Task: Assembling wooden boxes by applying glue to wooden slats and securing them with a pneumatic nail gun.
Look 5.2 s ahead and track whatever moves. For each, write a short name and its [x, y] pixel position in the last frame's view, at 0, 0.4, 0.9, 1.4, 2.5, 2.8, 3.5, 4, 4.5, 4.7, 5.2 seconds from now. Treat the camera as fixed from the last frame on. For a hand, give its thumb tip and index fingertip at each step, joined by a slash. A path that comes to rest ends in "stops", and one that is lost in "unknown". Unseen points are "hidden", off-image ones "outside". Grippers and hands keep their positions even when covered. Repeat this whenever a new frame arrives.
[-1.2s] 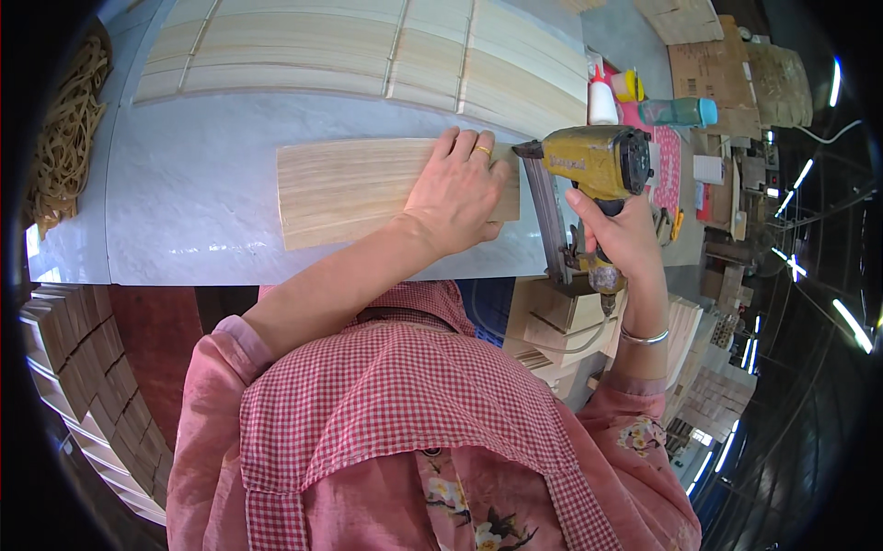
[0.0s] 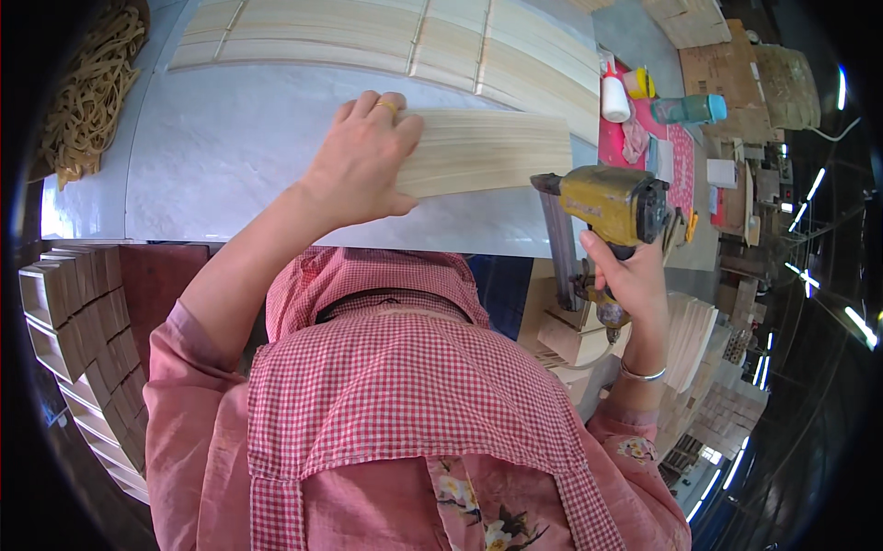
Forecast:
rectangular wooden box: [462, 153] [477, 152] [476, 152] [456, 153] [451, 153] [437, 139] [415, 132] [433, 147] [441, 148] [463, 152] [460, 153]
yellow pneumatic nail gun: [607, 220] [590, 224] [590, 223] [528, 234] [503, 233] [495, 198] [500, 178] [501, 115] [523, 103] [577, 117] [585, 129]
left hand: [395, 183]/[402, 134] [411, 181]/[413, 143] [410, 184]/[409, 142] [384, 194]/[386, 145] [391, 187]/[396, 135] [391, 186]/[407, 105] [386, 187]/[365, 94] [397, 166]/[354, 96] [396, 165]/[366, 111] [442, 183]/[433, 128] [475, 187]/[475, 140]
right hand: [588, 235]/[593, 242] [572, 241]/[578, 246] [567, 243]/[574, 245] [509, 262]/[515, 233] [477, 268]/[487, 231] [465, 222]/[480, 211] [476, 209]/[488, 180] [484, 152]/[499, 135] [513, 133]/[527, 121] [561, 141]/[573, 136] [571, 154]/[581, 154]

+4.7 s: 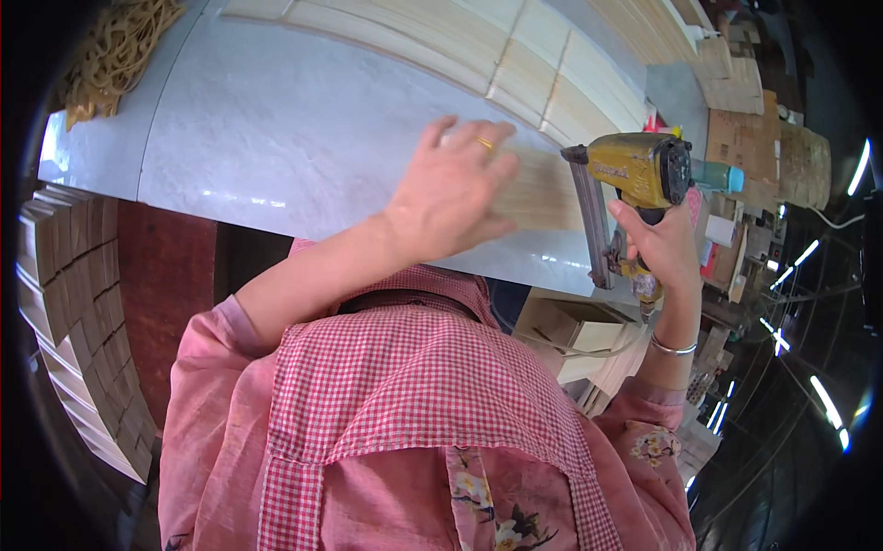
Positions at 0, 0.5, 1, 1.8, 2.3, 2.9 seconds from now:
rectangular wooden box: [524, 190] [511, 183] [505, 186] [275, 113] [179, 158] [53, 341]
yellow pneumatic nail gun: [632, 186] [633, 194] [630, 200] [626, 246] hidden hidden
left hand: [495, 212]/[502, 160] [518, 218]/[529, 175] [517, 220]/[528, 174] [213, 166]/[221, 149] [172, 256]/[185, 231] [70, 367]/[73, 360]
right hand: [614, 205]/[623, 201] [616, 214]/[622, 215] [613, 214]/[616, 224] [627, 262]/[646, 253] [635, 258]/[654, 255] [642, 231]/[666, 223]

